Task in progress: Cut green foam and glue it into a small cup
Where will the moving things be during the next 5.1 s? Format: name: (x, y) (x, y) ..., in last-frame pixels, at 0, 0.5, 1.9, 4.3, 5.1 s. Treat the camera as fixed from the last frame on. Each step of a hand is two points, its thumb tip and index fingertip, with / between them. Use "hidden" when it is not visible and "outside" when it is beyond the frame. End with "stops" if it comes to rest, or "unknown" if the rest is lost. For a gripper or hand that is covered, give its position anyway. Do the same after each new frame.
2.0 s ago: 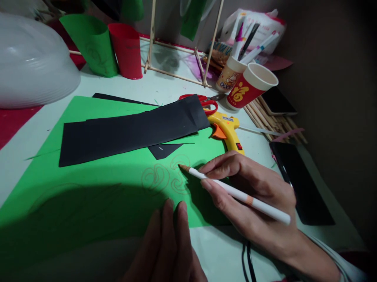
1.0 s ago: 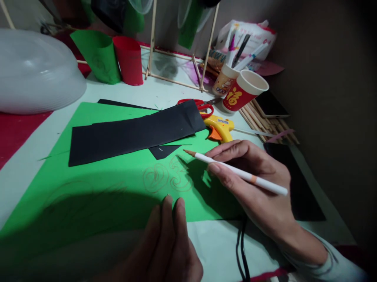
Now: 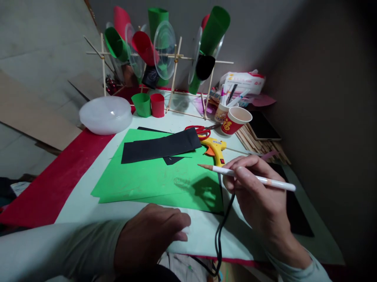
white marker pen: (247, 177) (244, 172) (205, 182) (253, 117) (253, 117)
left hand: (184, 228)/(186, 234) (180, 174)/(180, 179) unknown
right hand: (237, 166)/(236, 173) (241, 161)/(234, 173) (209, 179)/(213, 186) (195, 198)/(182, 185) (189, 171)/(183, 163)

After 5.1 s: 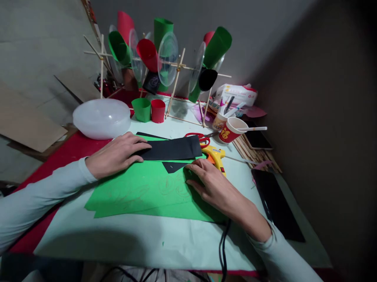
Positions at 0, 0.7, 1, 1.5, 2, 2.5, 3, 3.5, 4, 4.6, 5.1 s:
green foam strip with drawings: (147, 194) (149, 195) (151, 198) (150, 203) (149, 195) (191, 173) (165, 205) (186, 195) (179, 191) (172, 194) (166, 194)
left hand: (146, 158)/(152, 148) (150, 180)/(144, 177) (150, 188)/(148, 180) (149, 189)/(146, 186) (149, 179)/(152, 174) (151, 162)/(150, 168) (148, 152)/(158, 152) (178, 176)/(178, 154) (171, 168)/(174, 154) (173, 168)/(175, 167) (171, 169)/(174, 172)
right hand: (190, 180)/(184, 172) (192, 183)/(187, 179) (189, 187)/(186, 178) (188, 190)/(186, 179) (192, 167)/(196, 169) (235, 142)/(232, 149) (198, 181)/(199, 180) (186, 176)/(193, 165) (190, 172)/(193, 163) (188, 174)/(187, 179) (187, 176)/(184, 179)

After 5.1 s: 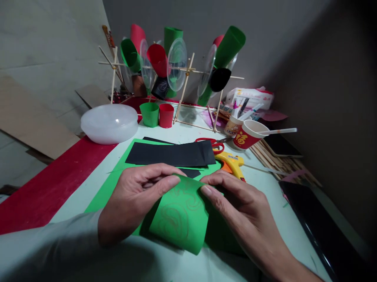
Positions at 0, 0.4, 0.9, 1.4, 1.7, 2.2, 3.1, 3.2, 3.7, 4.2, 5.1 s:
green foam strip with drawings: (181, 215) (189, 202) (194, 189) (195, 189) (197, 186) (204, 180) (181, 224) (181, 219) (181, 212) (183, 208) (191, 173)
left hand: (182, 177)/(186, 181) (192, 189)/(191, 165) (192, 190)/(187, 162) (200, 205)/(203, 197) (196, 203)/(197, 201) (190, 197)/(193, 202) (182, 175)/(180, 185) (181, 175)/(179, 183) (177, 171)/(174, 177) (173, 174)/(175, 184) (184, 175)/(186, 180)
right hand: (202, 187)/(199, 191) (206, 178)/(204, 182) (212, 169)/(214, 176) (213, 169)/(215, 177) (216, 168)/(216, 176) (229, 162)/(225, 170) (203, 192)/(203, 200) (202, 193)/(202, 199) (202, 195)/(201, 190) (206, 190)/(205, 194) (221, 209)/(206, 197)

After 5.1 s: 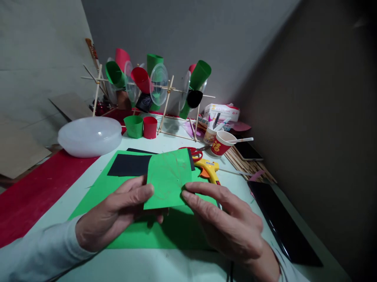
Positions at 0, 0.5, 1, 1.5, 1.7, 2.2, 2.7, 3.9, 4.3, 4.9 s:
green foam strip with drawings: (168, 179) (153, 188) (156, 192) (168, 209) (167, 211) (150, 180) (132, 159) (98, 146) (92, 148) (103, 149)
red-handled scissors: (195, 153) (195, 153) (195, 153) (195, 153) (195, 153) (195, 153) (195, 153) hidden (200, 151) (176, 187)
left hand: (161, 181)/(165, 186) (170, 195)/(162, 206) (172, 199)/(170, 202) (174, 225)/(171, 216) (176, 227)/(163, 219) (169, 192)/(159, 195) (151, 176)/(129, 181) (120, 161)/(124, 153) (117, 163)/(121, 157) (131, 161)/(128, 159)
right hand: (195, 208)/(180, 198) (186, 217)/(166, 209) (185, 183)/(180, 173) (181, 187)/(180, 180) (181, 186)/(180, 182) (223, 154)/(217, 152) (211, 174)/(216, 176) (187, 153)/(192, 148) (200, 151)/(199, 148) (162, 201)/(164, 178)

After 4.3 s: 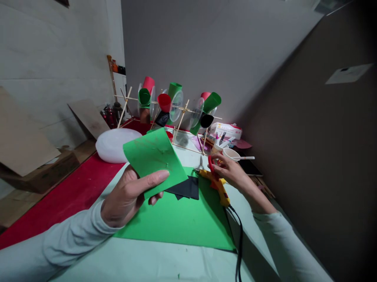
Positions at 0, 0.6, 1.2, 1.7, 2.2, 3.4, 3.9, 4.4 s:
green foam strip with drawings: (154, 161) (154, 161) (158, 164) (159, 167) stops
red-handled scissors: (211, 164) (203, 193) (198, 202) (197, 204) (196, 204) stops
left hand: (174, 172)/(168, 168) (174, 171)/(168, 169) (177, 172)/(171, 171) (176, 176)/(173, 177) (179, 176)/(171, 174) (180, 174)/(167, 178) (179, 175)/(166, 186) (179, 176)/(167, 190)
right hand: (211, 164)/(209, 162) (196, 201)/(189, 185) (189, 215)/(183, 203) (186, 215)/(192, 210) (187, 213)/(191, 210) (192, 206)/(191, 208) (193, 207)/(191, 211) (189, 211)/(190, 208)

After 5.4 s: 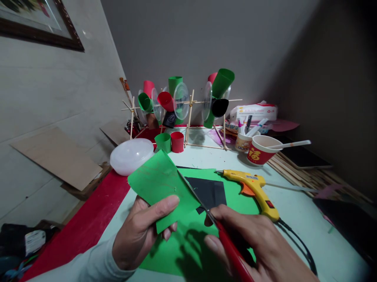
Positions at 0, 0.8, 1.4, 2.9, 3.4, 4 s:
green foam strip with drawings: (161, 186) (165, 190) (164, 189) (185, 220) (186, 222) (175, 212)
red-handled scissors: (217, 222) (216, 223) (216, 222) (225, 214) (225, 215) (238, 215)
left hand: (184, 195)/(171, 218) (187, 198)/(174, 217) (185, 197)/(172, 207) (190, 193)/(179, 166) (187, 196)/(186, 194) (173, 183)/(168, 180)
right hand: (209, 235)/(212, 240) (208, 234)/(214, 242) (203, 240)/(211, 234) (204, 231)/(209, 212) (204, 232)/(207, 213) (218, 226)/(215, 211)

